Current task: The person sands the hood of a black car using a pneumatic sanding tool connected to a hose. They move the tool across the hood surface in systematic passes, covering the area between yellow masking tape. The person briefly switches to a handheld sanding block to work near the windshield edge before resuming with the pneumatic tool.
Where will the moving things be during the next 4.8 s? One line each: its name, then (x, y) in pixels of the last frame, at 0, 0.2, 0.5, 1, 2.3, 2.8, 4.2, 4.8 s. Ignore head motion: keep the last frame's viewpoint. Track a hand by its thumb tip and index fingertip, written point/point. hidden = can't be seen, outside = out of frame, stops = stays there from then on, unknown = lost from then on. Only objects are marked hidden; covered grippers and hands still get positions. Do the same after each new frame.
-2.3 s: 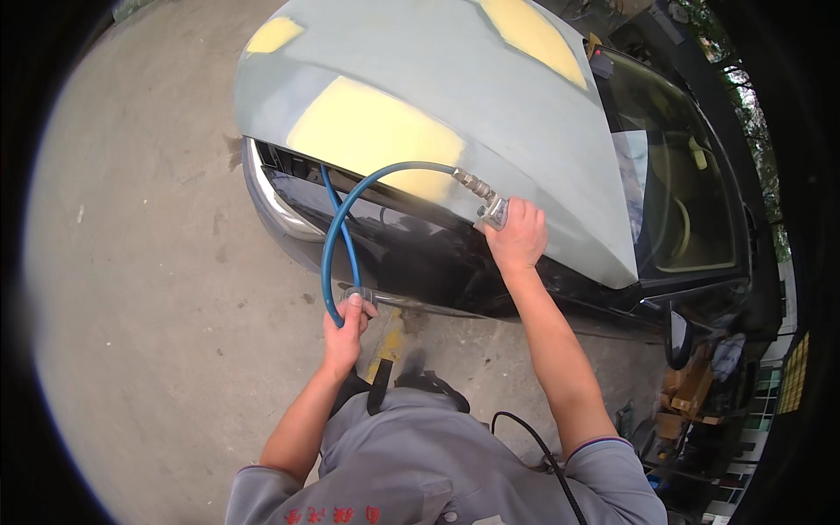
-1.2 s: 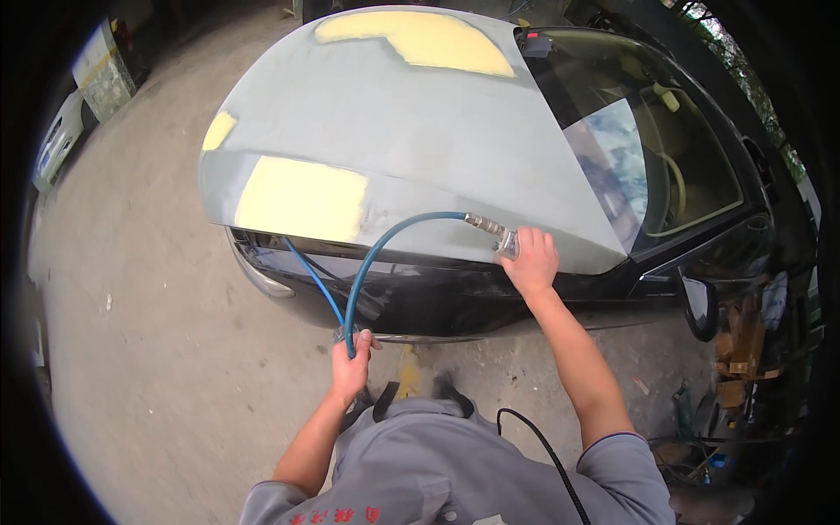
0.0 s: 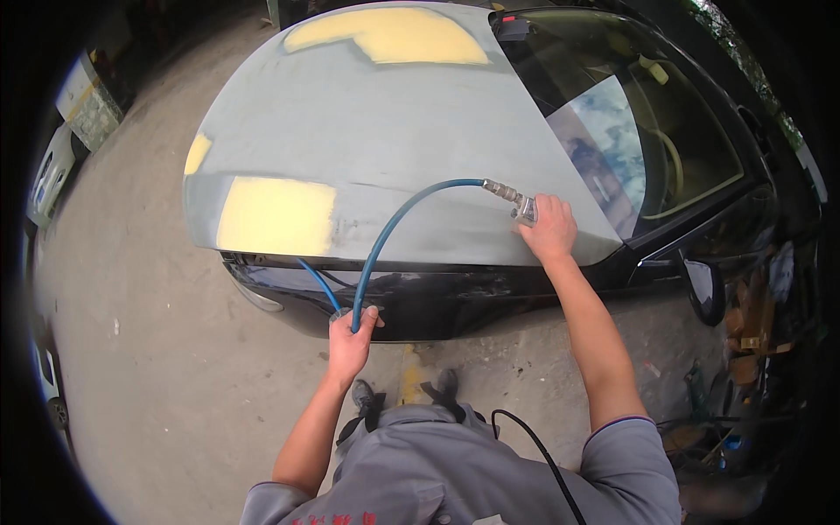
pneumatic sander: (529, 211) (521, 212) (442, 199) (456, 201) (428, 230) (416, 221) (408, 224) (514, 224)
blue air hose: (386, 231) (375, 222) (307, 215) (317, 215) (274, 254) (276, 255) (280, 232) (379, 234)
left hand: (373, 307)/(377, 326) (359, 300)/(366, 320) (315, 310)/(333, 332) (328, 308)/(344, 330) (305, 324)/(326, 342) (308, 334)/(328, 351) (308, 329)/(325, 348) (375, 326)/(385, 346)
right hand: (522, 224)/(535, 204) (513, 226)/(527, 208) (438, 213)/(448, 194) (453, 216)/(466, 197) (431, 234)/(439, 217) (422, 235)/(429, 216) (412, 234)/(419, 219) (508, 239)/(524, 218)

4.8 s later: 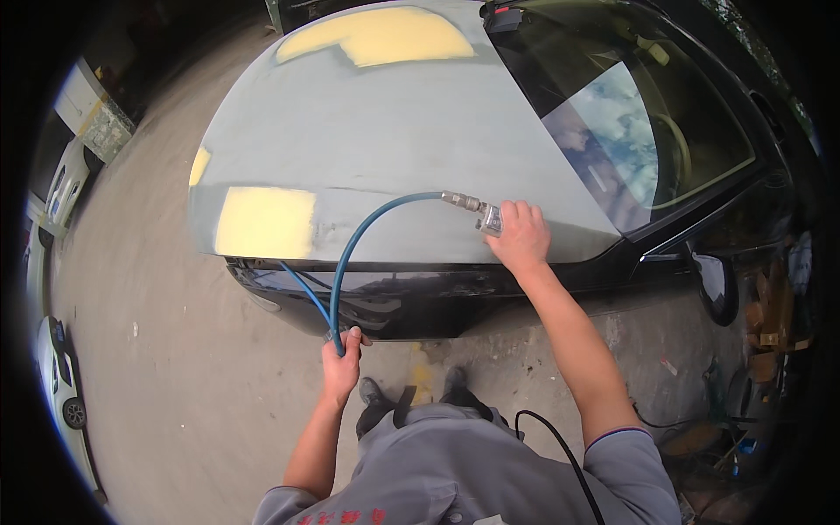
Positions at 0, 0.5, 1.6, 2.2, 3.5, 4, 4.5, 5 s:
pneumatic sander: (493, 220) (451, 208) (481, 197) (547, 233) (523, 233) (445, 233) (389, 238) (525, 238)
blue air hose: (354, 238) (309, 236) (340, 235) (395, 246) (360, 239) (328, 179) (289, 171) (405, 180)
left hand: (352, 326)/(364, 346) (321, 317)/(343, 334) (364, 319)/(384, 336) (381, 318)/(389, 337) (358, 305)/(370, 327) (337, 281)/(347, 298) (307, 293)/(315, 315) (338, 265)/(348, 270)
right hand: (489, 236)/(503, 214) (453, 218)/(460, 202) (485, 216)/(493, 191) (541, 242)/(557, 223) (519, 251)/(532, 227) (431, 239)/(457, 226) (384, 245)/(406, 230) (513, 245)/(538, 237)

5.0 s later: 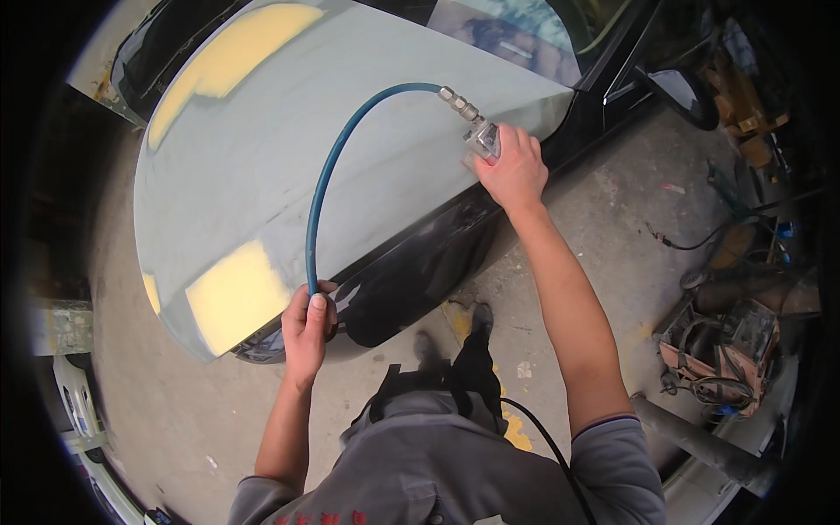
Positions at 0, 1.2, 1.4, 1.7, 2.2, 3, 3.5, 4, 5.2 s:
pneumatic sander: (486, 143) (391, 208) (459, 172) (484, 140) (314, 222) (493, 121) (505, 105) (424, 124) (447, 110)
blue air hose: (329, 163) (241, 224) (301, 182) (316, 176) (191, 267) (356, 208) (372, 228) (329, 287) (364, 267)
left hand: (321, 293)/(334, 288) (297, 361)/(315, 355) (314, 328)/(332, 324) (305, 299)/(324, 293) (268, 369)/(286, 362) (422, 320)/(428, 318) (427, 306)/(430, 300) (422, 302)/(423, 289) (434, 300)/(428, 291)
right hand: (478, 157)/(497, 134) (389, 217)/(403, 199) (447, 183)/(470, 163) (476, 157)/(491, 137) (327, 237)/(327, 215) (497, 134)/(493, 105) (507, 116)/(492, 85) (441, 129)/(410, 110) (460, 121)/(440, 99)

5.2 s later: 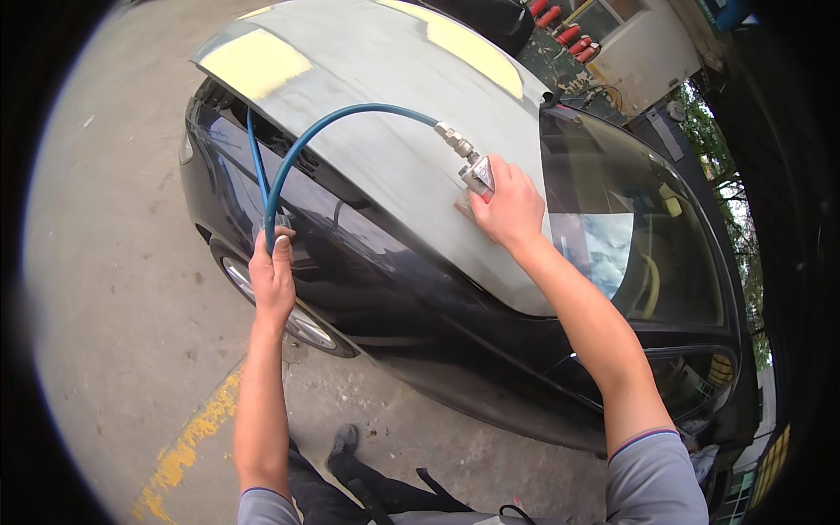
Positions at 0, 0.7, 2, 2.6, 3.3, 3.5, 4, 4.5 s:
pneumatic sander: (479, 181) (411, 124) (313, 82) (320, 87) (362, 123) (378, 101) (368, 161) (452, 173)
blue air hose: (298, 144) (252, 94) (185, 78) (183, 83) (200, 93) (238, 88) (196, 113) (266, 135)
left hand: (276, 236)/(283, 235) (254, 191)/(272, 194) (200, 158)/(222, 158) (204, 159)/(222, 160) (216, 174)/(232, 172) (235, 179)/(248, 182) (215, 207)/(229, 202) (262, 237)/(273, 232)
right hand: (474, 201)/(486, 168) (410, 134)/(424, 102) (313, 96)/(322, 71) (324, 93)/(336, 66) (364, 122)/(373, 91) (368, 117)/(380, 86) (371, 160)/(380, 123) (447, 187)/(457, 155)

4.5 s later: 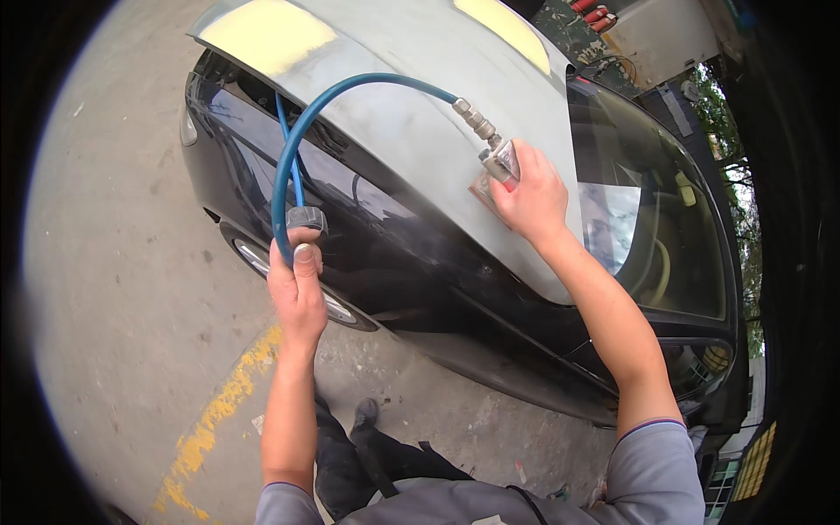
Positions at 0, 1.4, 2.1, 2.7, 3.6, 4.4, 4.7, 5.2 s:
pneumatic sander: (500, 168) (526, 240) (516, 250) (537, 263) (448, 190) (292, 69) (305, 80) (445, 194)
blue air hose: (301, 126) (329, 187) (293, 206) (312, 211) (229, 213) (124, 171) (127, 173) (201, 195)
left hand: (305, 245)/(314, 235) (334, 298)/(340, 271) (305, 310)/(319, 279) (309, 311)/(320, 279) (277, 325)/(301, 286) (170, 219)/(203, 194) (177, 226)/(213, 205) (255, 289)/(283, 268)
right hand: (493, 181)/(506, 151) (523, 241)/(535, 207) (513, 247)/(522, 217) (535, 266)/(541, 236) (449, 198)/(451, 164) (293, 80)/(290, 42) (309, 93)/(305, 54) (448, 203)/(447, 164)

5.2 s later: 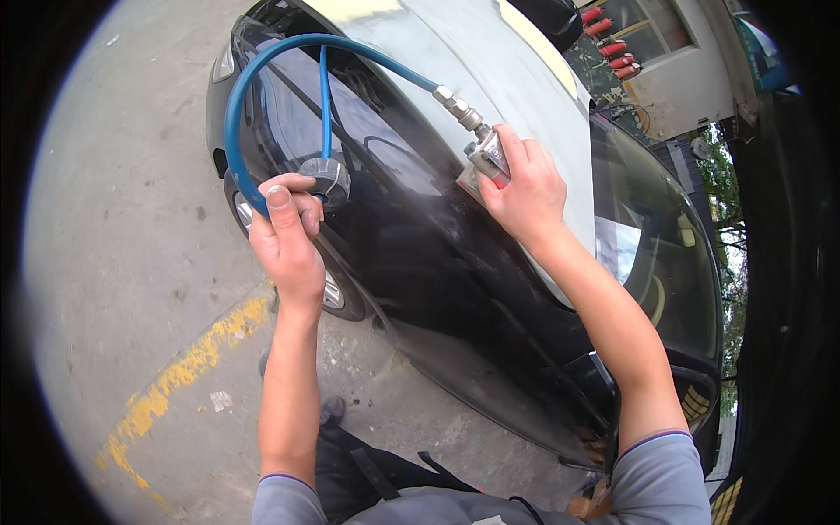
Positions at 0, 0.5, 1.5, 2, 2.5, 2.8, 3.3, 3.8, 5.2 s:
pneumatic sander: (487, 159) (575, 228) (579, 269) (560, 242) (548, 212) (541, 213) (544, 208) (558, 193) (545, 217)
blue air hose: (252, 68) (398, 122) (391, 141) (354, 113) (356, 107) (385, 116) (481, 79) (471, 91) (525, 135)
left hand: (270, 189)/(307, 182) (366, 217)/(367, 211) (342, 237)/(351, 225) (321, 239)/(336, 225) (325, 224)/(329, 210) (314, 191)/(305, 146) (526, 219)/(572, 195) (518, 192)/(554, 203) (519, 221)/(544, 244)
right hand: (486, 170)/(496, 128) (568, 236)/(582, 204) (573, 271)/(588, 243) (552, 244)/(568, 219) (543, 228)/(561, 194) (534, 234)/(556, 197) (529, 215)/(572, 189) (539, 219)/(590, 202) (592, 332)/(597, 334)

